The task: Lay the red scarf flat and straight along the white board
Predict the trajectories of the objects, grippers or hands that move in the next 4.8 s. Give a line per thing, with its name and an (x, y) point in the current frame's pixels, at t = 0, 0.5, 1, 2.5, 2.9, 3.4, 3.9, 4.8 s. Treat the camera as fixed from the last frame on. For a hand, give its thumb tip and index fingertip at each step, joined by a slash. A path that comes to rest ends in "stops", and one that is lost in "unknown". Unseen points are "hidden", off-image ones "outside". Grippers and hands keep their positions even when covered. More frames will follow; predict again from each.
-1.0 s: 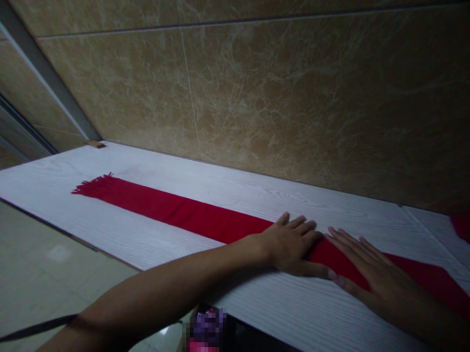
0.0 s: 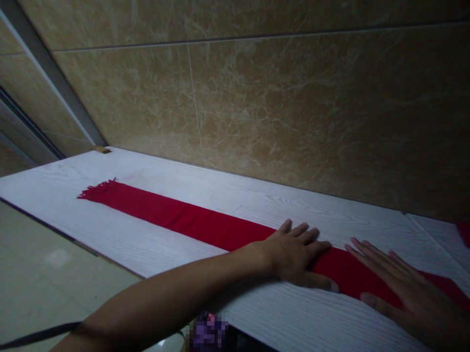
red fringed scarf: (262, 238) (262, 238) (264, 239) (263, 238) (263, 238) (262, 238) (265, 238) (272, 243)

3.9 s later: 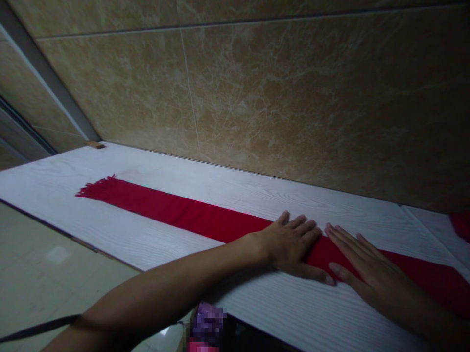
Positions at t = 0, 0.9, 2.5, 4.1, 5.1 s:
red fringed scarf: (263, 231) (269, 236) (265, 238) (240, 231) (256, 236)
left hand: (333, 280)/(322, 229) (328, 278)/(322, 230) (253, 231)/(259, 208) (67, 175)/(72, 169) (152, 187)/(158, 179)
right hand: (329, 266)/(322, 232) (342, 268)/(333, 233) (279, 246)/(280, 218) (274, 252)/(271, 224) (274, 250)/(271, 223)

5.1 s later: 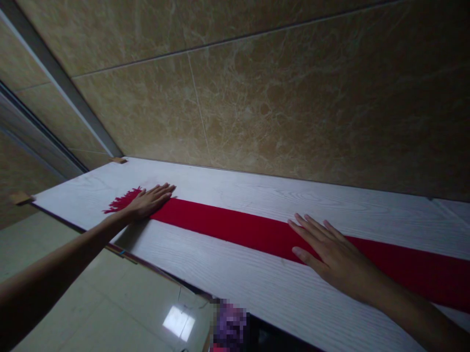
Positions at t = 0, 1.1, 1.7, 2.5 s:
left hand: (170, 195)/(174, 187) (164, 199)/(164, 197) (164, 195)/(161, 198) (178, 196)/(182, 187)

